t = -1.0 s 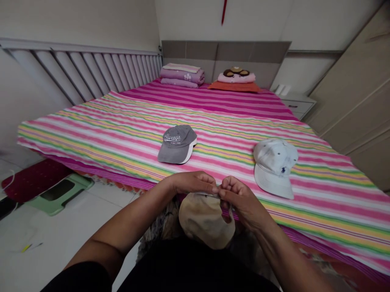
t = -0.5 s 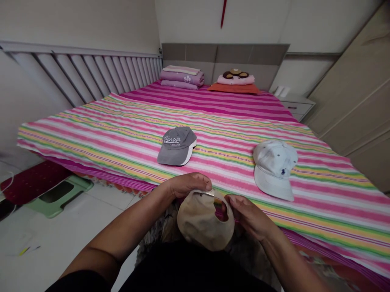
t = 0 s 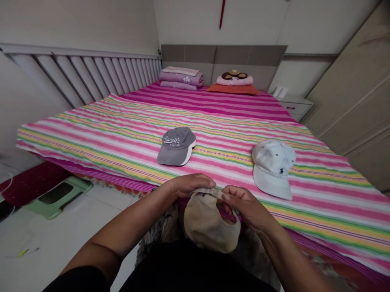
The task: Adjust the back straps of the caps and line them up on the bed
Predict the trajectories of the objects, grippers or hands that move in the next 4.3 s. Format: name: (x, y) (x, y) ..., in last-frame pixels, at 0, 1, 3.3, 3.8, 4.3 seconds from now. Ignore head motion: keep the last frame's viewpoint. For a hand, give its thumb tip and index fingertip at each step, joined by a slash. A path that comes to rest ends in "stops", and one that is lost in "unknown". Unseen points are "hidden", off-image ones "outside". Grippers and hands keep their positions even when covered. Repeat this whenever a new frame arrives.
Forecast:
beige baseball cap: (210, 221) (211, 222) hidden hidden (224, 194)

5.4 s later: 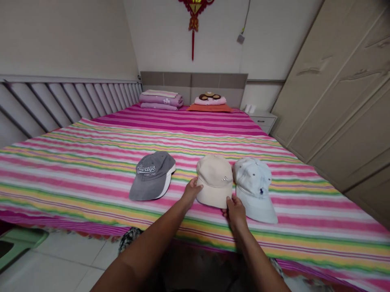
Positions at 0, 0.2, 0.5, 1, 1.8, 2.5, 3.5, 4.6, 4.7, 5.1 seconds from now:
beige baseball cap: (214, 180) (215, 180) (216, 176) (216, 182) (215, 185) (203, 192) stops
gray cap with Always lettering: (152, 174) (152, 174) (152, 174) (152, 174) (152, 174) (152, 174) (140, 176) (134, 175) (133, 172) (182, 219)
left hand: (205, 185)/(200, 176) (206, 185)/(201, 176) (208, 184)/(203, 174) (206, 188)/(204, 180) (213, 205)/(204, 188) (197, 204)/(193, 192) (132, 196)/(131, 189) (121, 194)/(117, 195) (123, 194)/(120, 192) (160, 250)/(170, 233)

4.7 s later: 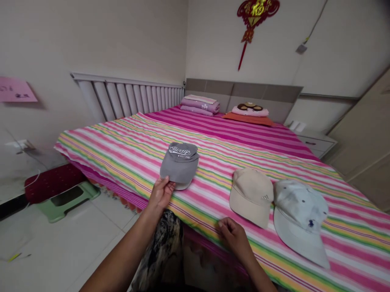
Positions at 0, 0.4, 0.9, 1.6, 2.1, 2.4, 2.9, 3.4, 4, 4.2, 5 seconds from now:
gray cap with Always lettering: (180, 162) (218, 216) (224, 231) (235, 270) (229, 272) (226, 278) (229, 285) (228, 284) (228, 281) stops
left hand: (170, 178)/(168, 175) (196, 235)/(203, 225) (186, 198)/(201, 199) (211, 212)/(217, 210) (221, 214)/(222, 212) (229, 219)/(231, 219) (235, 229)/(234, 223) (236, 230)/(234, 223) (235, 229)/(234, 222) (234, 228)/(233, 221) (238, 233)/(235, 223)
right hand: (220, 221)/(222, 228) (248, 196)/(236, 193) (256, 235)/(238, 223) (281, 268)/(266, 251) (289, 270)/(288, 270) (278, 249)/(268, 252) (255, 233)/(252, 238) (248, 228)/(248, 240) (244, 231)/(248, 244) (243, 229)/(248, 242) (243, 228)/(237, 223)

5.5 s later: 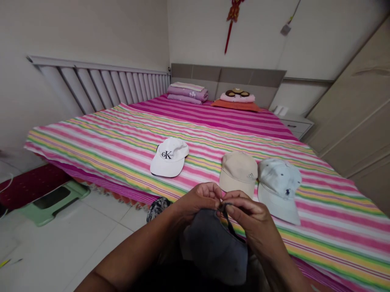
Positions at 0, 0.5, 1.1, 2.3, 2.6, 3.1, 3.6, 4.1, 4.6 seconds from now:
gray cap with Always lettering: (214, 247) (217, 247) (219, 249) (221, 252) (221, 250) (220, 245) (221, 244) (222, 247) (222, 247)
left hand: (224, 207)/(221, 197) (224, 214)/(228, 207) (225, 215)/(224, 209) (224, 211)/(220, 210) (225, 210)/(222, 209) (224, 206)/(220, 207) (223, 206)/(221, 206) (223, 209)/(222, 207) (224, 211)/(223, 208)
right hand: (227, 206)/(224, 205) (241, 193)/(237, 199) (229, 207)/(232, 209) (230, 210)/(231, 213) (228, 209)/(234, 210) (229, 206)/(233, 208) (227, 208)/(236, 208) (232, 206)/(234, 205) (229, 208)/(232, 215)

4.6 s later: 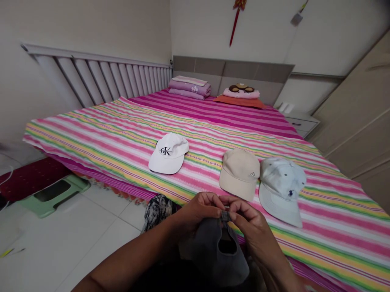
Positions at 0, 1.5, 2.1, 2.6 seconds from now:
left hand: (223, 212)/(222, 210) (215, 208)/(214, 207) (217, 213)/(212, 213) (211, 196)/(216, 208)
right hand: (228, 210)/(231, 216) (219, 218)/(221, 222) (220, 218)/(221, 219) (222, 219)/(221, 212)

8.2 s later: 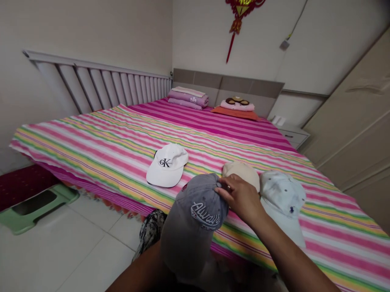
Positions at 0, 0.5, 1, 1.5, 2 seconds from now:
gray cap with Always lettering: (195, 222) (199, 191) (206, 175) (210, 164) (207, 177)
right hand: (218, 188)/(217, 183) (216, 162)/(218, 162) (222, 150)/(225, 152) (217, 136)/(219, 137) (210, 154)/(212, 152)

